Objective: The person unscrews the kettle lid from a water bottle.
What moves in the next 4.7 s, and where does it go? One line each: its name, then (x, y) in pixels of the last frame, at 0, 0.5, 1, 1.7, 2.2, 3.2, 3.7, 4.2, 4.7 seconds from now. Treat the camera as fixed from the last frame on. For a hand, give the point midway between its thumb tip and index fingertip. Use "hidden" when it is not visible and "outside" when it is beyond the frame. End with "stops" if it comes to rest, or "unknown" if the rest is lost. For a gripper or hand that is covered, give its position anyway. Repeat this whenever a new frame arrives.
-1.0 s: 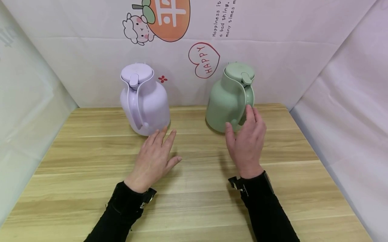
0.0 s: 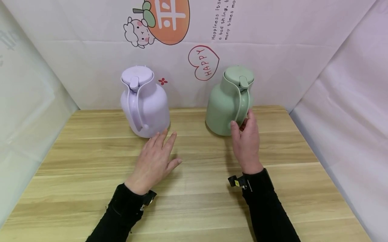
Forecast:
green kettle: (229, 106) (229, 106) (229, 106) (226, 109) (222, 111) (214, 114) (211, 116) (209, 118) (206, 120)
green kettle lid: (239, 75) (239, 75) (238, 76) (234, 78) (229, 80) (218, 83) (214, 84) (211, 86) (208, 88)
left hand: (182, 147) (182, 147) (183, 147) (187, 147) (196, 137) (202, 119) (200, 113) (198, 113) (196, 116)
right hand: (241, 114) (237, 117) (236, 118) (235, 120) (231, 121) (223, 125) (219, 127) (216, 130) (214, 132)

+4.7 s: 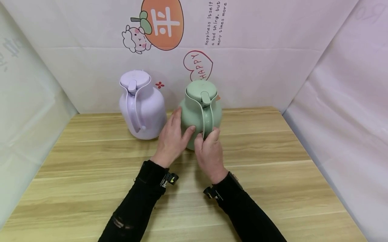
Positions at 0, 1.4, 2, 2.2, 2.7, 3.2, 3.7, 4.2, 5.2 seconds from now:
green kettle: (200, 120) (196, 124) (196, 126) stops
green kettle lid: (202, 89) (197, 95) (197, 97) stops
left hand: (191, 116) (186, 123) (186, 126) (185, 127) (185, 129) (185, 129) (184, 129) (185, 130) (183, 115)
right hand: (208, 131) (204, 138) (204, 142) (204, 143) (204, 145) (203, 145) (201, 143) (204, 135) (202, 136)

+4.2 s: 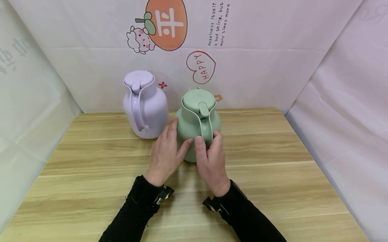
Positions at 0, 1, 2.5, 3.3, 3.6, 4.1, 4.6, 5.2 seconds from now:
left hand: (187, 129) (186, 115) (216, 105) (216, 104) stops

